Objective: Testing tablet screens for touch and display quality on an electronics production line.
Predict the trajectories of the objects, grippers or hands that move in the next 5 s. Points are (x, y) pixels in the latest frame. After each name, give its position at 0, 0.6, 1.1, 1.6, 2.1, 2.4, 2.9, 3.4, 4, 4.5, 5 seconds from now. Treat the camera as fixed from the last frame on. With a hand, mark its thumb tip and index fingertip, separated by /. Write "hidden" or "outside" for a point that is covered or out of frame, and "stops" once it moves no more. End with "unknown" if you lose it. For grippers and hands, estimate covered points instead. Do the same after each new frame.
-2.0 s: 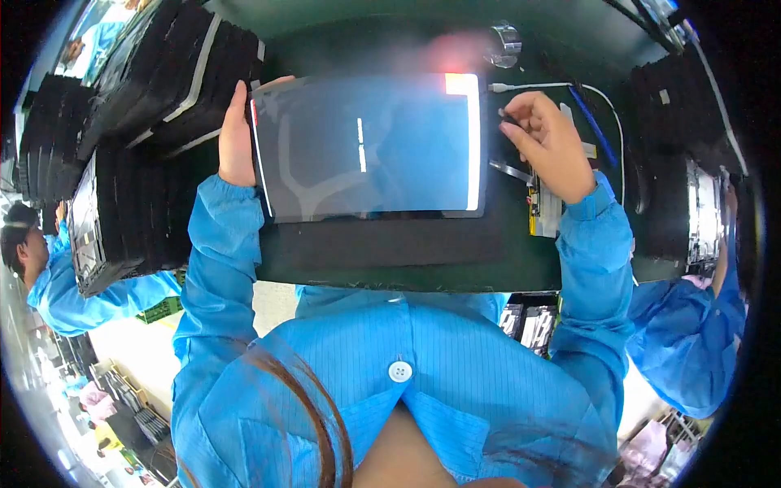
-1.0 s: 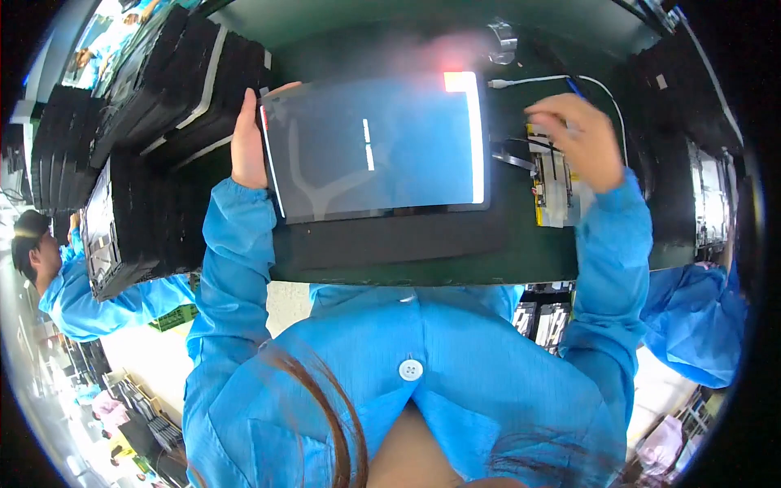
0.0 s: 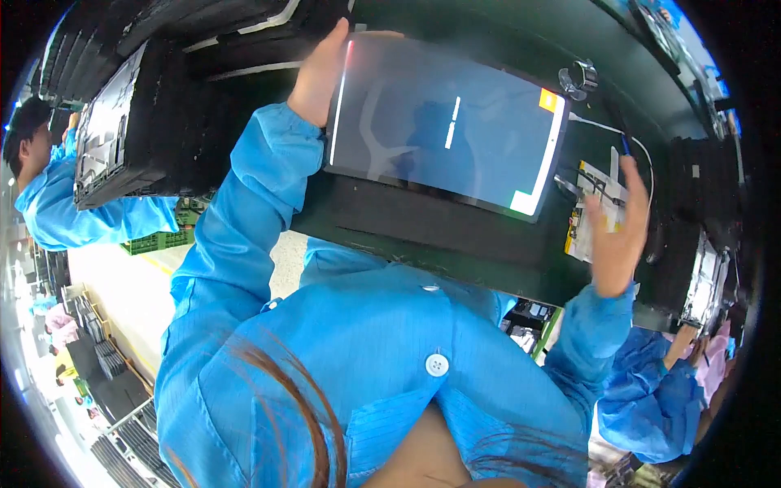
tablet screen assembly: (448, 126) (450, 126) (449, 127) (451, 127) (452, 127) (450, 127) (443, 132) (428, 129) (434, 133) (452, 133) (454, 132)
black cable with plug: (578, 174) (578, 174) (578, 174) (578, 174) (578, 174) (578, 174) (560, 172) (546, 169) (546, 172) (585, 190) (585, 190)
left hand: (345, 25)/(397, 36) (352, 25)/(401, 38) (347, 27)/(396, 38) (350, 27)/(398, 38) (351, 29)/(399, 41) (347, 27)/(398, 38) (342, 30)/(391, 41) (330, 26)/(377, 40) (334, 26)/(385, 39) (346, 27)/(396, 41) (359, 25)/(408, 40)
right hand: (593, 194)/(625, 159) (650, 231)/(657, 214) (649, 218)/(657, 197) (648, 202)/(655, 183) (650, 202)/(658, 188) (621, 173)/(624, 150) (550, 181)/(559, 165) (560, 175)/(557, 172) (557, 176)/(554, 175) (656, 218)/(661, 203) (657, 212)/(669, 196)

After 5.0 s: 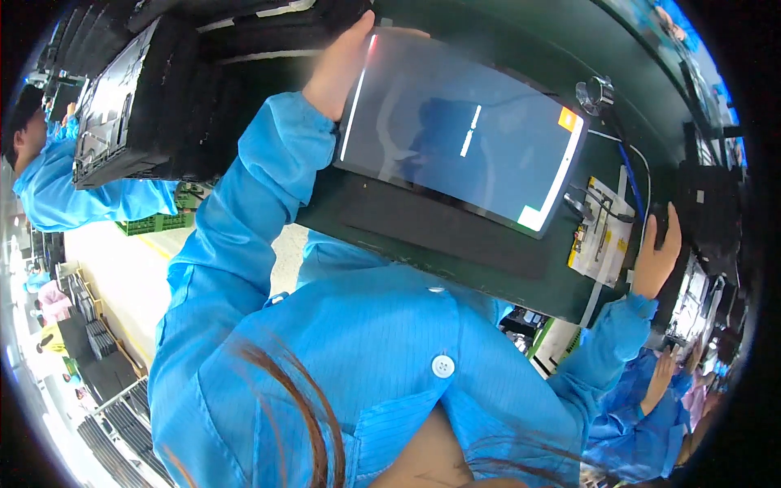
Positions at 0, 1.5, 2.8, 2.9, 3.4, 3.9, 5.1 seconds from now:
tablet screen assembly: (461, 131) (449, 130) (450, 130) (451, 130) (438, 128) (445, 127) (454, 134)
white USB cable: (635, 149) (635, 149) (639, 118) (604, 148) (633, 159) (634, 159) (627, 155)
left hand: (369, 19)/(418, 36) (369, 13)/(424, 34) (347, 22)/(398, 39) (350, 20)/(401, 38) (338, 20)/(387, 35) (343, 19)/(395, 32) (349, 22)/(399, 37)
right hand: (656, 219)/(669, 203) (530, 219)/(544, 229) (645, 125)/(641, 107) (617, 153)/(610, 138) (573, 181)/(566, 170) (572, 178)/(564, 166) (560, 182)/(567, 166)

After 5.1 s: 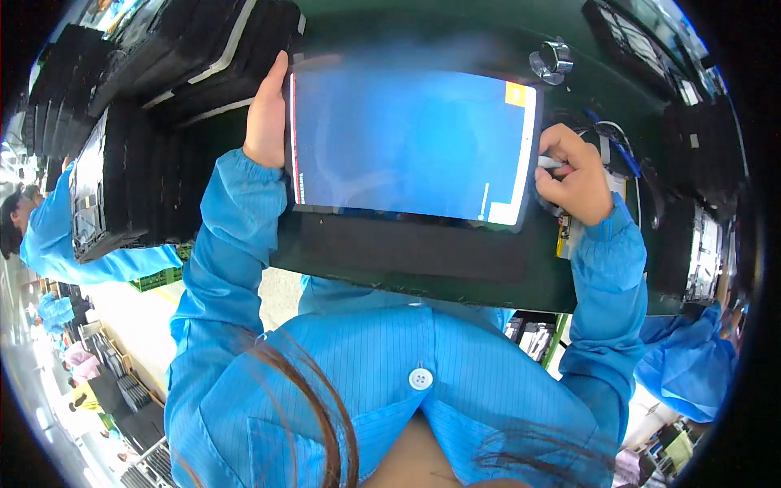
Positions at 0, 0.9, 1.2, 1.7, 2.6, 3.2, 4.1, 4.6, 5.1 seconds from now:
tablet screen assembly: (412, 146) (411, 139) (409, 139) (410, 138) (412, 138) (410, 136) (414, 133) (413, 131) (439, 257)
blue pen: (615, 144) (615, 144) (615, 144) (615, 144) (615, 144) (615, 144) (615, 144) (615, 144) (615, 120)
left hand: (283, 59)/(336, 60) (289, 57)/(343, 56) (287, 59)/(338, 57) (288, 57)/(342, 56) (285, 61)/(339, 59) (289, 57)/(340, 56) (291, 56)/(341, 57) (289, 54)/(338, 55) (297, 340)/(310, 351)
right hand: (535, 172)/(540, 153) (507, 202)/(548, 88) (550, 170)/(608, 72) (511, 201)/(550, 90) (601, 164)/(601, 160) (603, 167)/(600, 164) (573, 199)/(596, 140) (566, 192)/(582, 134) (625, 138)/(626, 124)

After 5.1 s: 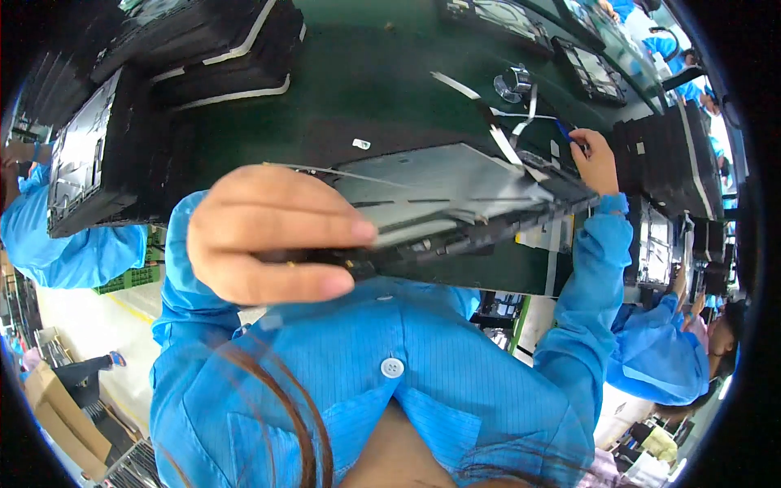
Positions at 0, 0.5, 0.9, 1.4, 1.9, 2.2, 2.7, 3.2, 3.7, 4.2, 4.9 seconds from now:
tablet screen assembly: (433, 205) (404, 179) (391, 175) (387, 185) (394, 182) (387, 174) outside outside outside outside hidden
tablet screen assembly: (82, 149) (82, 149) (82, 149) (82, 149) (82, 149) (82, 149) (82, 149) (82, 149) (82, 149) (99, 142) (138, 174)
black foam pad: (354, 137) (354, 137) (354, 137) (354, 137) (354, 137) (385, 239) (427, 27) outside hidden hidden hidden
blue pen: (565, 131) (568, 126) (604, 162) (531, 213) (531, 213) (536, 201) (577, 185) (579, 185) stops
left hand: (315, 276)/(336, 275) (330, 222)/(365, 225) (270, 195)/(279, 151) (292, 203)/(288, 183) (299, 201)/(292, 180) (290, 196)/(298, 176) outside outside (42, 205)/(40, 170) (56, 183)/(51, 164) (27, 302)/(27, 256)
right hand: (574, 146)/(575, 134) (571, 145)/(570, 134) (602, 167)/(580, 144) (485, 198)/(490, 197) (483, 199)/(501, 210) (490, 190)/(506, 201) (591, 166)/(582, 145) (542, 98)/(523, 64) (394, 86)/(378, 49) (91, 163)/(163, 97) (232, 154)/(258, 65)

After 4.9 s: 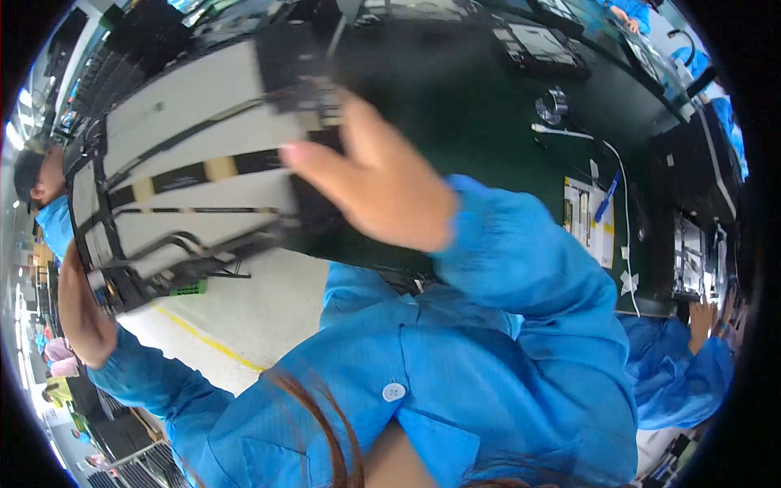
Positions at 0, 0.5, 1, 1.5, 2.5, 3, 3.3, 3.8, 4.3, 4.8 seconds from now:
tablet screen assembly: (201, 177) (450, 226) (470, 218) (471, 264) (460, 298) (462, 211) (448, 207) (445, 208) (439, 191) (448, 190)
black foam pad: (305, 226) (502, 160) (519, 158) (343, 142) stops
left hand: (71, 279)/(76, 241) (339, 248)/(342, 205) (314, 203)/(319, 184) (362, 283)/(371, 278) (395, 308)/(405, 306) (376, 238)/(377, 217) (392, 199)/(396, 191) (483, 282)/(501, 243) (485, 248)/(508, 221) (560, 217)/(559, 211)
right hand: (291, 160)/(310, 90) (520, 240)/(531, 194) (551, 235)/(544, 210) (525, 278)/(538, 204) (523, 310)/(496, 266) (602, 176)/(570, 141) (549, 179)/(549, 172) (587, 192)/(588, 194) (578, 210)/(570, 205) (569, 214)/(567, 206)

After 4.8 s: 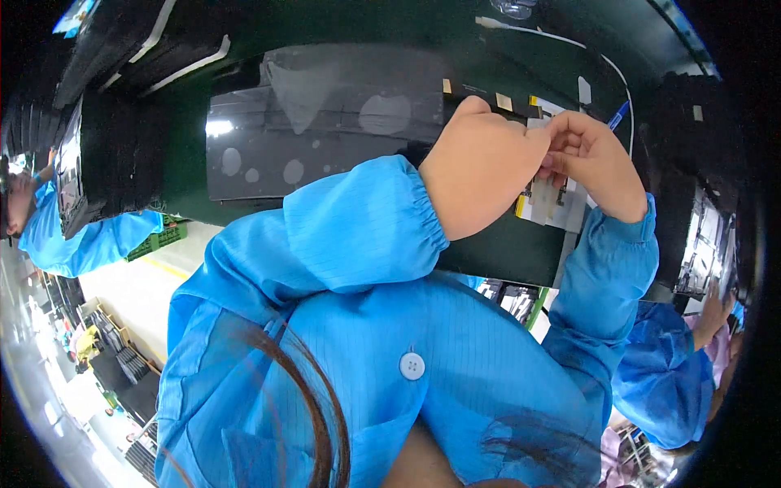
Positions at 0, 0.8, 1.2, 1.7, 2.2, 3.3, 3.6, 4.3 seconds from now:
left hand: (526, 161)/(525, 153) (512, 158)/(509, 154) (511, 159)/(508, 155) (478, 137)/(500, 99) (470, 125)/(487, 73) (509, 142)/(499, 134) stops
right hand: (544, 157)/(543, 144) (539, 154)/(544, 145) (535, 155)/(547, 148) (529, 123)/(530, 101) (550, 132)/(533, 114) stops

